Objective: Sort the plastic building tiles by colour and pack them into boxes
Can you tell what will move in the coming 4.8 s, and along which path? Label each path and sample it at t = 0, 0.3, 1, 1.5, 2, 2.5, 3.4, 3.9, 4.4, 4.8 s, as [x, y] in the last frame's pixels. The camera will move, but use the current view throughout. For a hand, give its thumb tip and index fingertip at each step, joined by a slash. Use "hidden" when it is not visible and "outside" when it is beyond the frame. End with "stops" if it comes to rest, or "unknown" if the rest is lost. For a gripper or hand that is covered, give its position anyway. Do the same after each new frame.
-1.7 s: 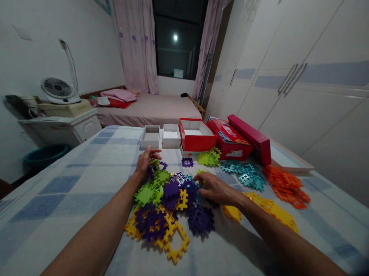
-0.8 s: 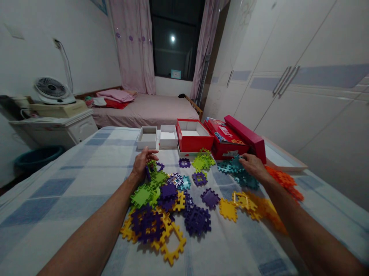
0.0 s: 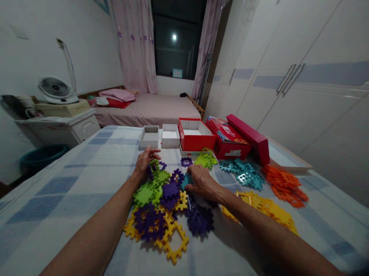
teal tile: [186, 181] [198, 172] hidden hidden hidden hidden hidden hidden hidden hidden
purple open-frame tile: [201, 178] [201, 178] [201, 178] [201, 171] [209, 158] [207, 194] [195, 179] [194, 182] [196, 187] [196, 187]
solid purple tile: [213, 198] [213, 198] [213, 198] [213, 198] [213, 198] [212, 199] [197, 182] [194, 185] [196, 190] [196, 190]
lime green tile: hidden hidden hidden [200, 176] [202, 164] [202, 164] hidden hidden hidden hidden
solid yellow tile: [229, 212] [229, 212] [229, 212] [229, 212] [229, 212] [229, 212] [229, 212] [229, 212] [230, 212] [248, 215]
right hand: [188, 185]/[189, 175] [202, 168]/[200, 167] [206, 179]/[207, 174] [208, 176]/[208, 171] [215, 158]/[216, 158] [211, 189]/[212, 190] [198, 180]/[196, 175] [196, 183]/[193, 177] [225, 221]/[219, 210] [239, 213]/[233, 210]

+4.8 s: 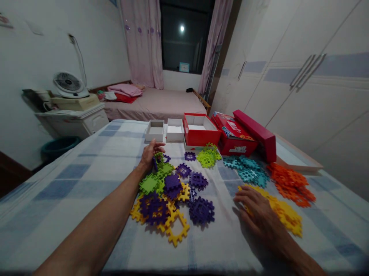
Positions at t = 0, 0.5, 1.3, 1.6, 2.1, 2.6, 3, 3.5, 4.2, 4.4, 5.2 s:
solid purple tile: [172, 182] [172, 181] [194, 178] [198, 177] [195, 181] [198, 181] [189, 159] [185, 167] [185, 153] stops
right hand: [240, 207]/[234, 204] [169, 185]/[176, 174] [194, 181]/[197, 178] [198, 181]/[197, 167] [195, 192]/[196, 179] [198, 191]/[199, 182] [190, 166]/[187, 157] [186, 172]/[186, 164] [185, 156]/[188, 150] [184, 156]/[188, 150] [184, 158]/[185, 150]

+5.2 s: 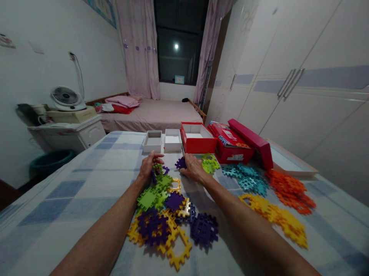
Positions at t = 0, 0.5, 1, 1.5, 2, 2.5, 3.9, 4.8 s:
solid purple tile: [182, 163] [230, 158] [340, 202] [333, 204] [333, 204] [333, 204] hidden hidden
solid purple tile: [174, 202] [174, 202] [174, 202] [174, 202] [173, 200] [209, 203] [325, 179] hidden
stack of purple tiles: [204, 229] [204, 229] [204, 229] [204, 229] [204, 229] [204, 229] [325, 191] [319, 195]
right hand: [182, 169]/[183, 161] [223, 162]/[226, 153] [336, 192]/[334, 191] [286, 174]/[285, 166] [171, 210]/[169, 193] [207, 195]/[206, 200] [317, 183]/[327, 178] [316, 172]/[314, 171]

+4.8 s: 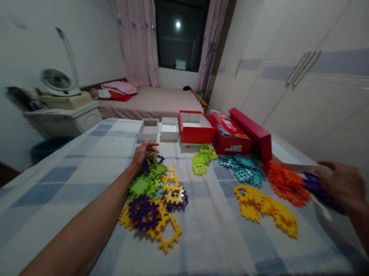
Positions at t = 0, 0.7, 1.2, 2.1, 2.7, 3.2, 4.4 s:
yellow window tiles: [175, 195] [174, 195] [173, 171] [176, 171] [237, 215] [237, 215] hidden
yellow open-frame tile: [170, 173] [170, 173] [171, 173] [175, 171] [225, 202] stops
right hand: [314, 164]/[311, 164] [172, 203]/[173, 187] [173, 176]/[175, 166] [177, 176]/[179, 167] [218, 191]/[216, 182] [167, 192]/[166, 186] [178, 212]/[180, 198]

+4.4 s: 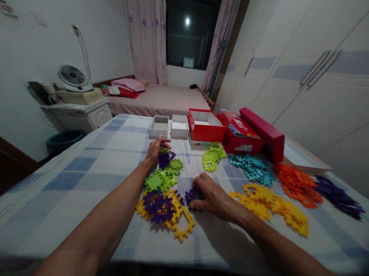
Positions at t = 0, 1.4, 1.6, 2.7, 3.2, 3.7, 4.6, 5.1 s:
purple round-hole tile: [193, 196] [235, 172] [278, 171] hidden hidden hidden hidden hidden
bunch of purple tiles: [159, 206] [237, 170] [280, 170] hidden [342, 206] stops
bunch of yellow tiles: [174, 205] [174, 205] [174, 205] [174, 205] [174, 205] [179, 196] [262, 198] [272, 209]
right hand: [192, 205]/[193, 193] [237, 162]/[235, 162] [285, 162]/[283, 162] unknown

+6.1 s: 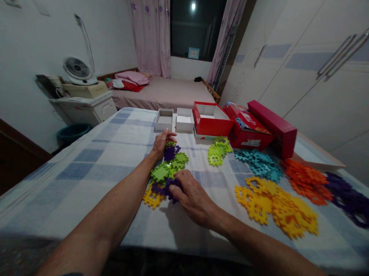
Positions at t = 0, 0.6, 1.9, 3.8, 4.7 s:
purple window tile: [172, 189] [185, 177] [173, 144] hidden hidden
purple open-frame tile: [160, 187] [183, 176] [173, 144] hidden hidden
solid purple tile: [170, 153] [170, 153] [173, 144] hidden hidden
bunch of lime green tiles: [169, 167] [169, 167] [169, 167] [175, 166] [217, 154]
left hand: [169, 127]/[176, 136] [169, 127]/[177, 136] [148, 125]/[164, 131] [166, 185]/[169, 155] [221, 156]/[215, 142]
right hand: [173, 187]/[172, 188] [188, 174]/[187, 176] [175, 147]/[175, 143] unknown

